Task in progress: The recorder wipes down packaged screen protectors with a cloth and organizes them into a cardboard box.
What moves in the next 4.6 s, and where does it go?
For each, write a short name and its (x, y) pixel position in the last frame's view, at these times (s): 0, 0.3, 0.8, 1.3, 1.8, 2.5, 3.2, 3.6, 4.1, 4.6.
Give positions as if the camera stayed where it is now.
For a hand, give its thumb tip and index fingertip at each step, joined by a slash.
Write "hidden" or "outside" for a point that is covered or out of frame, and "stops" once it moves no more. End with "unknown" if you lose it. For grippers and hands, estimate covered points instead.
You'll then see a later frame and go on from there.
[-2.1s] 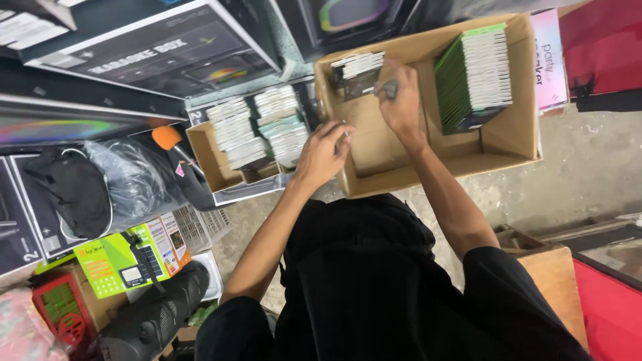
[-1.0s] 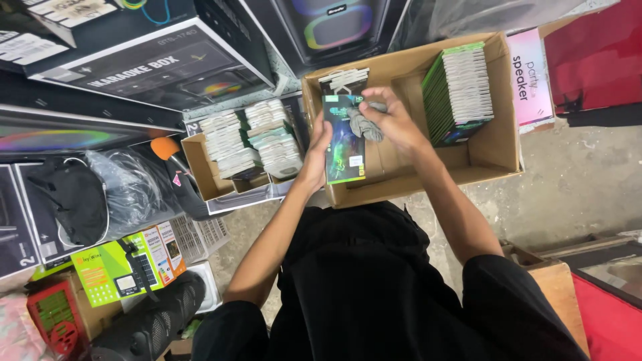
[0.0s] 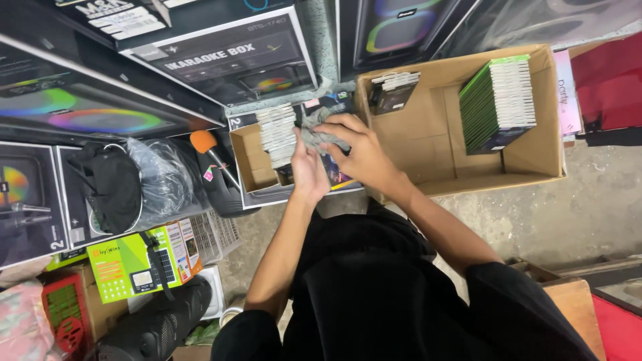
grey wiping cloth: (323, 133) (325, 117) (298, 166) (331, 138) (303, 151) (328, 95) (311, 102) (305, 126) (286, 159) (277, 148)
black and green screen protector pack: (331, 150) (320, 143) (291, 130) (290, 134) (300, 117) (326, 130) (321, 131) (313, 125) (279, 123) (267, 158)
left hand: (295, 129)/(320, 120) (271, 133)/(292, 112) (259, 132)/(267, 111) (258, 133)/(244, 114) (268, 123)/(297, 107) (295, 123)/(299, 97) (285, 124)/(290, 99) (278, 118)/(286, 91) (246, 127)/(248, 99) (274, 166)/(240, 157)
right hand: (327, 147)/(318, 130) (325, 129)/(322, 99) (304, 176)/(291, 159) (340, 142)/(330, 121) (305, 162)/(295, 141) (342, 109)/(326, 84) (343, 116)/(310, 97) (324, 139)/(303, 120) (302, 161)/(279, 148) (266, 155)/(255, 140)

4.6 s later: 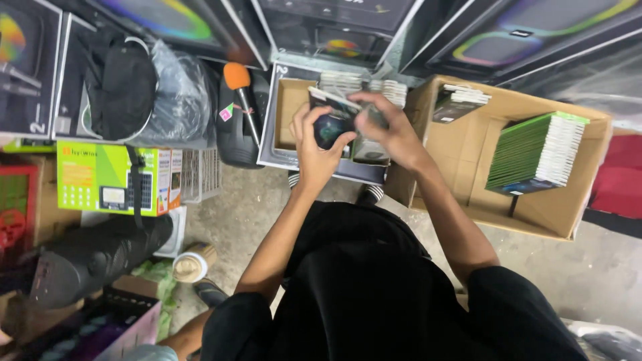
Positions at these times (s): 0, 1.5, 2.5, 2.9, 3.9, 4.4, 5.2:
grey wiping cloth: (372, 117) (459, 149) (501, 153) (554, 147) (523, 138) (531, 149) (471, 158)
black and green screen protector pack: (333, 120) (341, 150) stops
black and green screen protector pack: (456, 109) (456, 109) (461, 158) (482, 146) (458, 145) (471, 140) (449, 120)
left hand: (354, 134)/(326, 109) (417, 158)/(429, 152) (478, 145)/(477, 119) (500, 126)/(516, 150) (466, 119)/(481, 138) (490, 118)/(493, 106) (456, 97)/(462, 77)
right hand: (356, 120)/(352, 99) (447, 153)/(462, 141) (495, 148)/(512, 143) (570, 150)/(567, 139) (500, 151)/(516, 130) (514, 152)/(533, 133) (458, 158)/(472, 140)

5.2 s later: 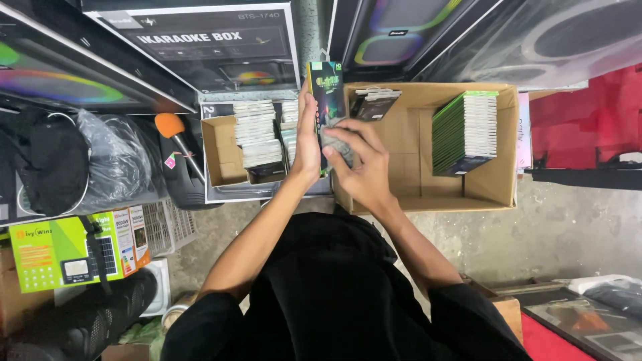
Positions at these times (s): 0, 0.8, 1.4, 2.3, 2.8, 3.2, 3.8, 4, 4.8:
grey wiping cloth: (337, 146) (327, 139) (340, 122) (302, 133) (293, 135) (304, 138) (279, 156) (263, 173) (269, 133)
black and green screen protector pack: (329, 116) (313, 124) (317, 137) (310, 141) (308, 137) (292, 134) (255, 124) (266, 131) (265, 147)
left hand: (305, 96)/(313, 76) (278, 95)/(314, 83) (290, 102)/(330, 126) (274, 109)/(307, 115) (271, 103)/(301, 114) (248, 100)/(288, 103) (193, 97)/(247, 96) (211, 102)/(259, 107) (251, 135)/(227, 110)
right hand: (328, 150)/(329, 131) (322, 149)/(323, 130) (336, 128)/(331, 110) (297, 147)/(293, 129) (286, 151)/(286, 131) (299, 149)/(295, 134) (277, 172)/(271, 158) (259, 189)/(249, 174) (257, 127)/(258, 117)

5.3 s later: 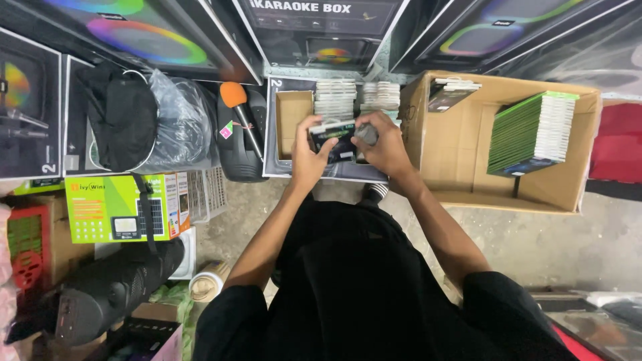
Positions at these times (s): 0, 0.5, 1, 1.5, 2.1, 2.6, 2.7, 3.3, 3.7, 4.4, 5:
grey wiping cloth: (366, 133) (364, 142) (424, 127) (465, 108) (483, 108) (482, 116) (483, 119) (532, 86) (435, 94) (404, 103) (415, 138)
black and green screen protector pack: (334, 139) (337, 148) (324, 149) stops
black and green screen protector pack: (450, 97) (450, 97) (450, 97) (450, 97) (464, 97) (456, 117) (463, 116) (472, 119) (405, 131) (389, 115) (386, 90)
left hand: (336, 139)/(319, 116) (334, 150)/(332, 131) (387, 130)/(397, 121) (453, 114)/(452, 80) (453, 117)/(455, 88) (443, 119)/(448, 110) (457, 118)/(458, 107) (463, 96)/(478, 101) (391, 98)/(414, 107) (367, 85)/(394, 98) (366, 63)/(411, 67)
right hand: (354, 140)/(359, 124) (354, 148)/(356, 129) (411, 130)/(418, 117) (459, 113)/(481, 87) (479, 117)/(486, 98) (479, 121)/(482, 109) (484, 118)/(489, 109) (519, 89)/(537, 72) (419, 105)/(437, 79) (388, 116)/(404, 83) (414, 147)/(408, 131)

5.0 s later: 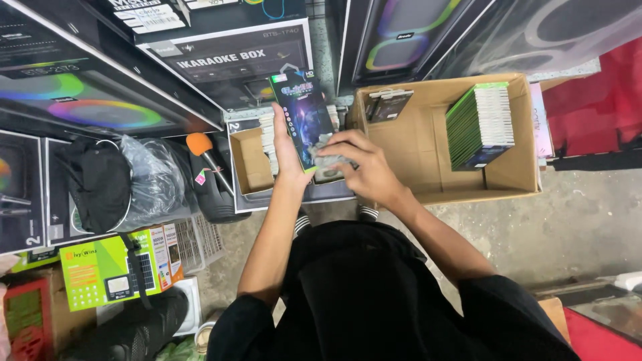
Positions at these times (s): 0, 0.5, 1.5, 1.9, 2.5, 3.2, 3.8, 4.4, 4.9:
grey wiping cloth: (332, 157) (381, 101) (355, 148) (375, 100) (331, 164) (318, 134) (305, 162) stops
black and green screen protector pack: (304, 120) (354, 137) (321, 119) (352, 143) (321, 119) (308, 150) (280, 163) (288, 170) (290, 173)
left hand: (274, 103)/(316, 98) (341, 122)/(320, 97) (285, 89)/(335, 82) (331, 109)/(359, 112) (284, 99)/(326, 84) (285, 129)/(290, 106) (273, 165)/(259, 154) (271, 171)/(262, 159) (274, 177)/(269, 165)
right hand: (337, 165)/(321, 153) (379, 104)/(383, 83) (354, 156)/(346, 138) (364, 105)/(367, 83) (327, 172)/(317, 155) (310, 140)/(312, 120) (296, 168)/(301, 153) (301, 175)/(290, 141) (305, 170)/(291, 155)

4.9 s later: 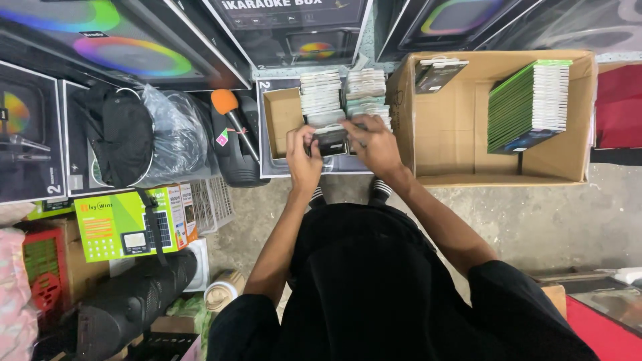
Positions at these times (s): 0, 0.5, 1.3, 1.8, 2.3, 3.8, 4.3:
grey wiping cloth: (355, 135) (395, 116) (457, 86) (472, 81) (476, 104) (376, 120) (396, 97)
black and green screen protector pack: (438, 77) (438, 77) (438, 77) (441, 81) (442, 105) (350, 113) (372, 118)
left hand: (314, 143)/(312, 130) (317, 135)/(307, 133) (400, 124)/(412, 113) (429, 117)/(441, 107) (451, 122)/(452, 92) (330, 98)/(360, 101) (351, 114)/(371, 123)
right hand: (351, 139)/(341, 121) (350, 150)/(341, 134) (447, 94)/(465, 66) (466, 92)/(478, 67) (471, 103)/(481, 91) (379, 135)/(371, 115) (386, 116)/(390, 90)

